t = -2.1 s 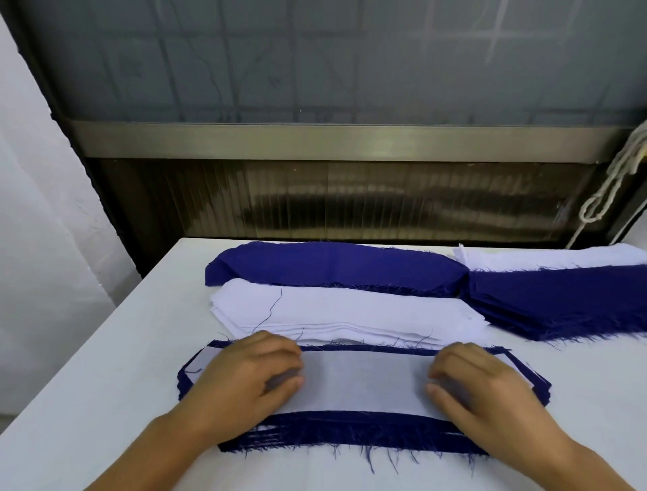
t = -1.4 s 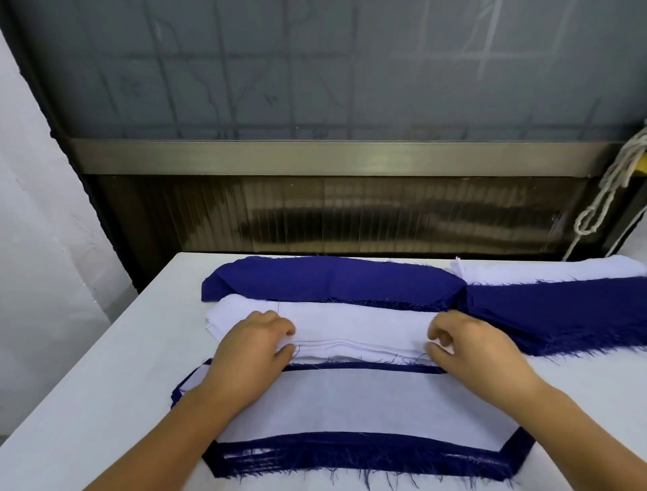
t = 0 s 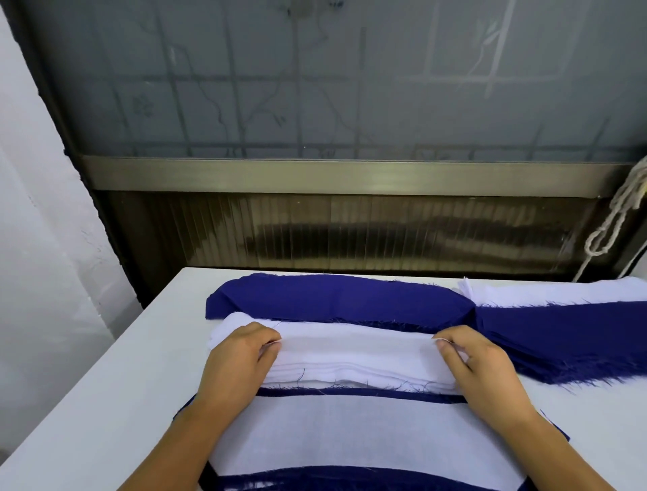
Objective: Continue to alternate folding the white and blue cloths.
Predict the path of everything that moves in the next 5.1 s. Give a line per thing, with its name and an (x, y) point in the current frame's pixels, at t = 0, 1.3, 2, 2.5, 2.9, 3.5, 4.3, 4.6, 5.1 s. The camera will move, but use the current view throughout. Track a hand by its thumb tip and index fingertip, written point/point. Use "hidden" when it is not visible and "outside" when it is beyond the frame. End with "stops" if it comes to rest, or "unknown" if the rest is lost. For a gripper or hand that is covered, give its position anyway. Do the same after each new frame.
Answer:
white cloth piece: (358, 338) (363, 427) (359, 431) (364, 435) stops
left hand: (276, 342)/(281, 343) (244, 432)/(251, 440) (200, 434)/(227, 425) (256, 405)/(283, 410) (329, 387)/(328, 397) (313, 308)/(313, 282) (304, 314)/(307, 320) (314, 315)/(316, 309) (284, 316)/(297, 301)
right hand: (441, 342)/(433, 347) (484, 442)/(472, 451) (495, 458)/(481, 462) (459, 424)/(457, 432) (457, 415)/(475, 428) (405, 319)/(403, 295) (413, 317)/(408, 316) (416, 316)/(409, 314) (413, 317)/(407, 311)

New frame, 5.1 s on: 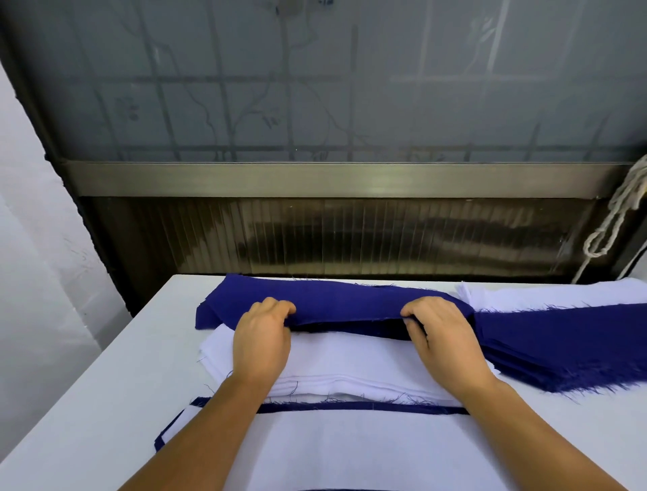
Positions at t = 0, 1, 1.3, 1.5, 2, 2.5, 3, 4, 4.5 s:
blue cloth piece: (342, 303) (355, 432) (355, 365) (356, 444) (360, 460) (359, 469) (364, 475) stops
left hand: (277, 326)/(290, 309) (237, 404)/(241, 417) (206, 365)/(221, 358) (184, 450)/(226, 430) (193, 477)/(230, 454) (182, 479)/(207, 480) (304, 412)/(292, 418) (304, 327)/(299, 302) (286, 321)/(292, 316)
right hand: (410, 325)/(404, 320) (472, 420)/(481, 423) (500, 361)/(497, 361) (509, 456)/(494, 457) outside/(502, 490) (502, 484)/outside (439, 425)/(461, 440) (415, 327)/(410, 327) (426, 355)/(417, 346)

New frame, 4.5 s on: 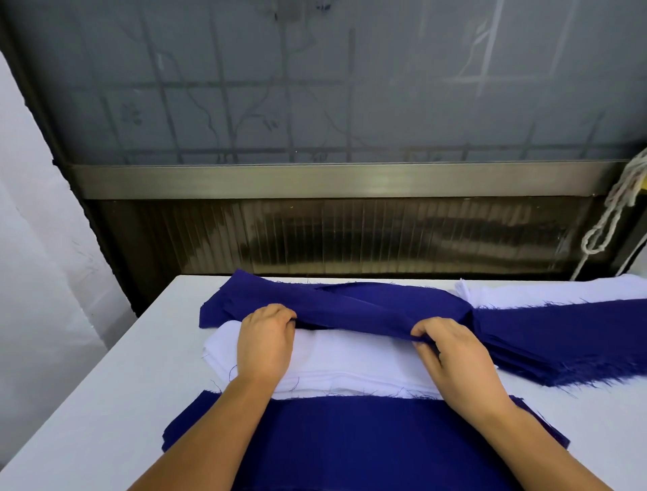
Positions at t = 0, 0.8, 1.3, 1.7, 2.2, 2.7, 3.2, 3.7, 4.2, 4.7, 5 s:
blue cloth piece: (342, 311) (351, 366) (349, 352) (350, 432) (356, 440) (358, 447) stops
left hand: (287, 319)/(293, 314) (224, 345)/(235, 324) (209, 348)/(225, 343) (199, 447)/(221, 427) (199, 460)/(219, 445) (197, 470)/(218, 461) (246, 432)/(239, 448) (332, 366)/(332, 334) (329, 369)/(342, 347) (330, 372)/(337, 362) (301, 363)/(315, 352)
right hand: (424, 350)/(415, 342) (479, 371)/(469, 362) (493, 352)/(483, 347) (490, 446)/(479, 449) outside/(505, 457) (526, 469)/(513, 474) (479, 427)/(482, 446) (400, 364)/(400, 357) (411, 367)/(406, 371) (411, 365)/(409, 370) (419, 357)/(411, 361)

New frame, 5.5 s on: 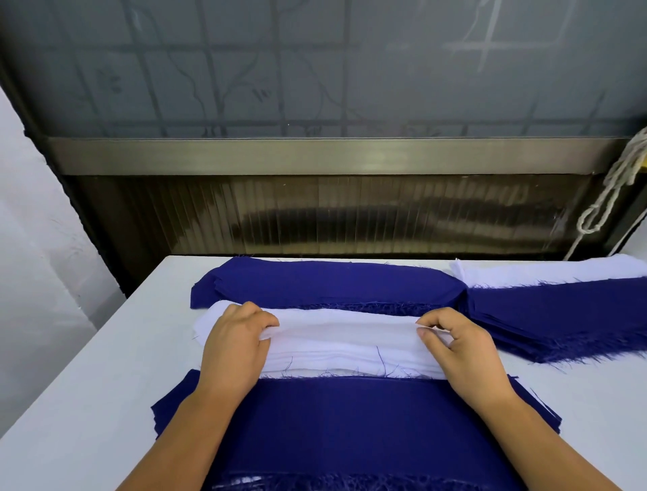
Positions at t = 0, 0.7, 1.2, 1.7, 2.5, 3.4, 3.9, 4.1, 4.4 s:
white cloth piece: (347, 323) (347, 326) (343, 324) (342, 391) (349, 433) (347, 447) stops
left hand: (259, 340)/(275, 331) (274, 338)/(285, 329) (225, 322)/(240, 300) (210, 378)/(222, 376) (204, 442)/(226, 432) (247, 425)/(247, 422) (307, 392)/(302, 398) (313, 366)/(310, 364) (313, 369)/(313, 328)
right hand: (420, 330)/(416, 330) (426, 322)/(420, 331) (447, 316)/(436, 313) (461, 347)/(454, 356) (482, 433)/(464, 430) (456, 424)/(457, 429) (488, 407)/(501, 420) (449, 364)/(453, 371) (389, 373)/(391, 345)

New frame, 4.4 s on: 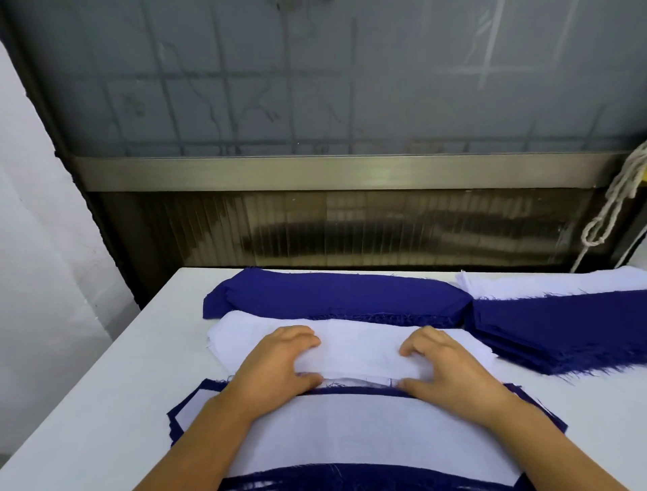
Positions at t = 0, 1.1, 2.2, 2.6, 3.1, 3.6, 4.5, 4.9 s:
white cloth piece: (354, 348) (344, 334) (357, 410) (359, 417) (363, 425) stops
left hand: (322, 378)/(322, 338) (241, 336)/(249, 330) (232, 424)/(248, 413) (226, 445)/(247, 427) (242, 449)/(244, 438) (312, 423)/(299, 424) (305, 311)/(306, 287) (303, 313)/(304, 289)
right hand: (396, 382)/(398, 355) (440, 336)/(428, 333) (490, 423)/(468, 418) (497, 439)/(476, 436) (496, 451)/(477, 448) (435, 425)/(450, 435) (411, 315)/(406, 293) (420, 305)/(411, 308)

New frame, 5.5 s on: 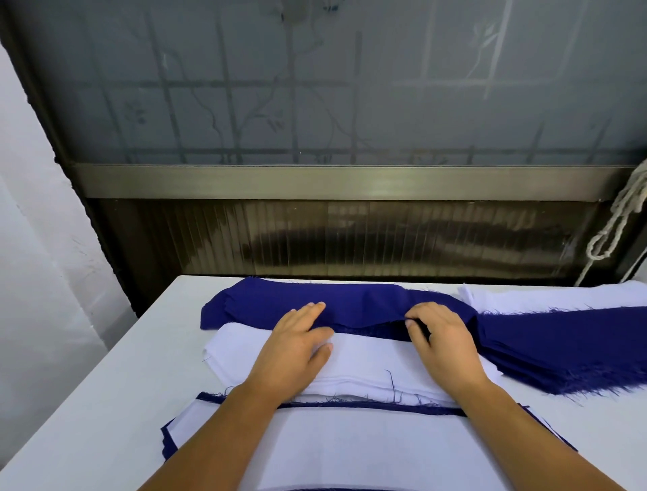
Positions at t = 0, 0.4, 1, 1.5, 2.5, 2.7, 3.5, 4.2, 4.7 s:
blue cloth piece: (349, 306) (352, 309) (367, 394) (357, 358) (365, 448) stops
left hand: (328, 338)/(335, 328) (332, 338)/(332, 318) (255, 398)/(265, 365) (232, 363)/(237, 361) (222, 473)/(241, 458) (223, 466)/(239, 460) (270, 375)/(257, 393) (302, 325)/(311, 310) (296, 329)/(303, 331)
right hand: (412, 322)/(406, 322) (426, 344)/(422, 338) (483, 419)/(480, 424) (492, 366)/(479, 361) (503, 479)/(493, 477) (492, 484)/(494, 479) (444, 380)/(473, 402) (424, 320)/(413, 318) (419, 330)/(414, 327)

